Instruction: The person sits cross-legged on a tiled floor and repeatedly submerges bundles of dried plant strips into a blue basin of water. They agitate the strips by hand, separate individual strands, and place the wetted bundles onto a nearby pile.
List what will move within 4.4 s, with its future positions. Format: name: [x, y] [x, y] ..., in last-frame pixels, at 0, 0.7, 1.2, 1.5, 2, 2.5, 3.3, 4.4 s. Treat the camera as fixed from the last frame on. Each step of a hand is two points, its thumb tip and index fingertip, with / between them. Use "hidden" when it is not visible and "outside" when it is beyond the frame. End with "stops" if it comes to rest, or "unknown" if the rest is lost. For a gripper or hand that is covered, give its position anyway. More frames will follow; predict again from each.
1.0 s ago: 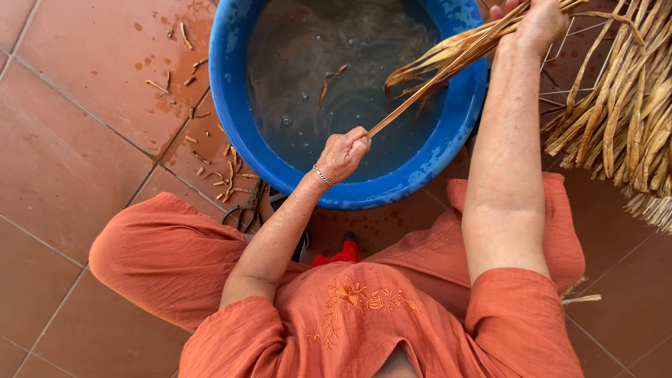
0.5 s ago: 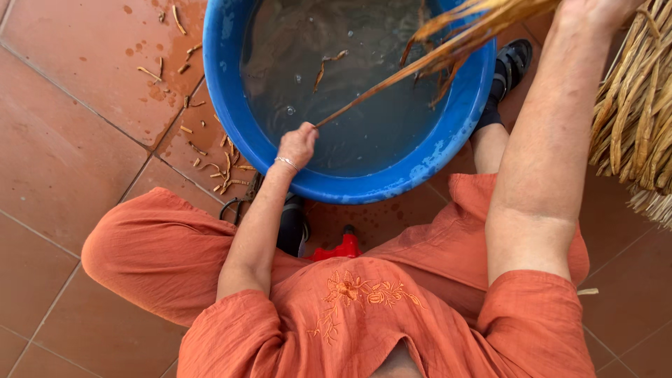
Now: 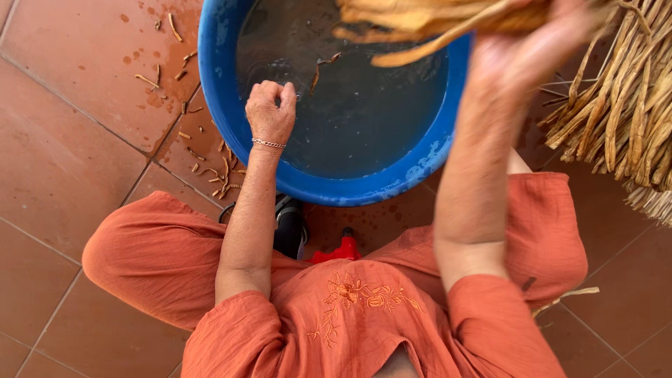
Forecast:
small bundle of tan dried plant strips: [452, 16] [347, 124] [315, 99] [299, 97] [312, 87] [287, 92] [344, 103] [309, 127]
left hand: [290, 86]/[284, 99] [349, 98]/[350, 99] [273, 53]/[263, 49] [282, 91]/[276, 97] [318, 66]/[324, 78] [243, 16]/[256, 29] [343, 142]/[340, 93] [305, 147]/[302, 131]
right hand: outside [365, 119]/[363, 119] [391, 104]/[391, 103] [364, 120]/[381, 77] [344, 133]/[357, 124] [334, 161]/[353, 162] [365, 108]/[362, 96] [299, 159]/[308, 135]

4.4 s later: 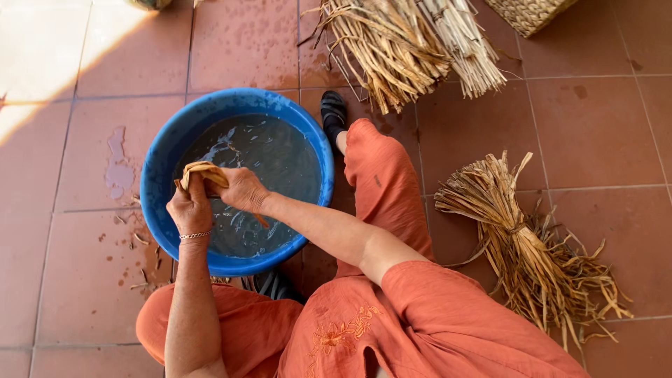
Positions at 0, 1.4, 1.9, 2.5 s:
small bundle of tan dried plant strips: [204, 172] [284, 115] outside [400, 16]
left hand: [195, 172]/[197, 173] [218, 131]/[218, 136] [309, 23]/[303, 5] [268, 119]/[269, 116]
right hand: [206, 188]/[204, 175] [329, 104]/[312, 90] [396, 20]/outside [392, 44]/[404, 20]

